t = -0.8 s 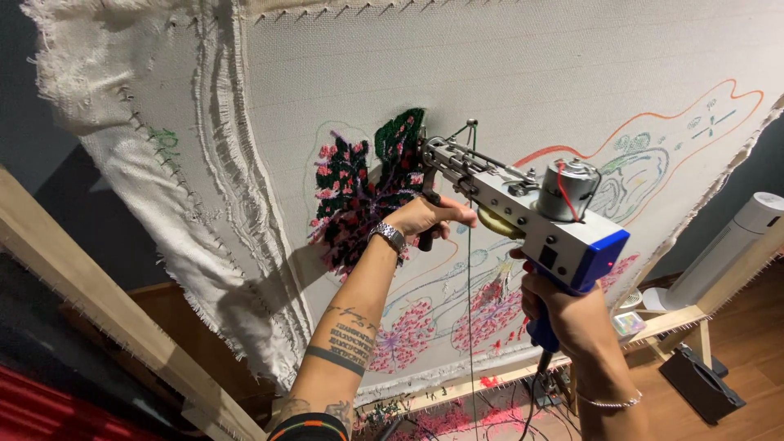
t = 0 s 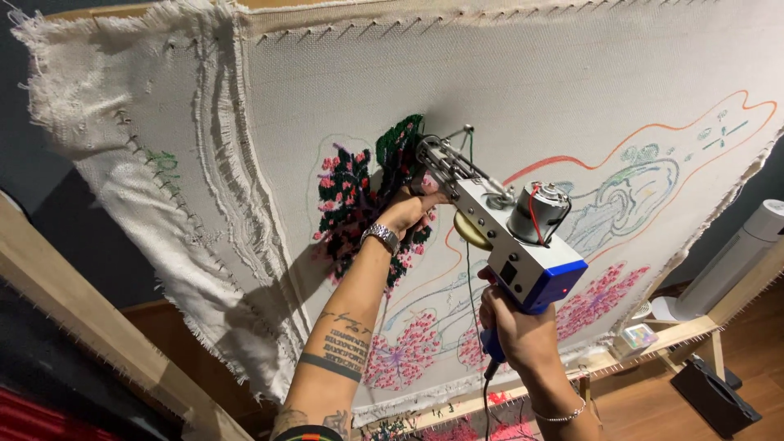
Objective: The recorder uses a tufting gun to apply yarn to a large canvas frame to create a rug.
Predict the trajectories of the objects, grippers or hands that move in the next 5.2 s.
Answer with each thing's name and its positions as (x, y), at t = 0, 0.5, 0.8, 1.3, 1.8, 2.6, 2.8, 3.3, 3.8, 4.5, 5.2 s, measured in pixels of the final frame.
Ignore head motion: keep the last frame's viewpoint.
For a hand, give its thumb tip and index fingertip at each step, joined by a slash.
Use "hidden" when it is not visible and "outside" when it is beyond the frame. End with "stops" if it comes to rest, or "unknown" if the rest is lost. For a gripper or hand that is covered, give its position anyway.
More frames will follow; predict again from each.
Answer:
silver and blue tufting gun: (508, 233) (508, 235) (511, 233) (517, 235) (526, 235) (589, 255) (577, 250) (558, 236) (505, 233) (504, 238) (511, 238)
left hand: (449, 195)/(447, 202) (439, 194)/(439, 191) (448, 188)/(445, 193) (447, 184)/(442, 181) (452, 179)/(452, 177) (498, 225)/(506, 222) (496, 228)/(503, 227) (481, 214)/(486, 221) (440, 201)/(445, 210) (433, 191)/(436, 197) (442, 181)/(433, 174)
right hand: (486, 291)/(485, 278) (483, 290)/(481, 277) (484, 292)/(481, 278) (488, 291)/(483, 279) (495, 294)/(490, 279) (576, 328)/(570, 300) (568, 326)/(562, 293) (547, 309)/(541, 284) (489, 292)/(486, 275) stops

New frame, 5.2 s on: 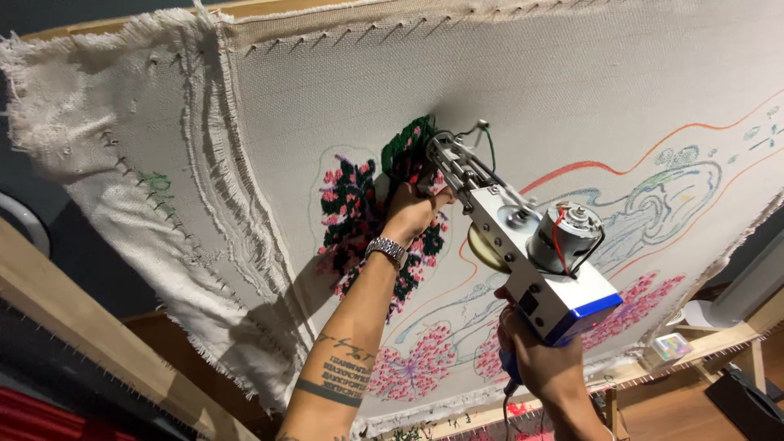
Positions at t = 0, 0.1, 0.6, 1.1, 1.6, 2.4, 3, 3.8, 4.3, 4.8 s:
silver and blue tufting gun: (534, 255) (538, 255) (532, 259) (547, 263) (622, 256) (640, 299) (632, 328) (641, 343) (654, 367) (648, 371)
left hand: (457, 191)/(447, 182) (454, 192)/(451, 192) (453, 194)/(447, 200) (459, 191)/(447, 197) (505, 221)/(523, 212) (449, 208)/(442, 201) (423, 158)/(420, 155) (410, 164)/(407, 165) (406, 174)/(402, 170) (404, 175)/(400, 172)
right hand: (505, 316)/(502, 298) (508, 313)/(502, 291) (510, 317)/(504, 300) (524, 322)/(519, 295) (616, 342)/(589, 303) (632, 385)/(613, 346) (623, 410)/(608, 365) (633, 425)/(620, 385) outside/(642, 410) outside/(651, 427)

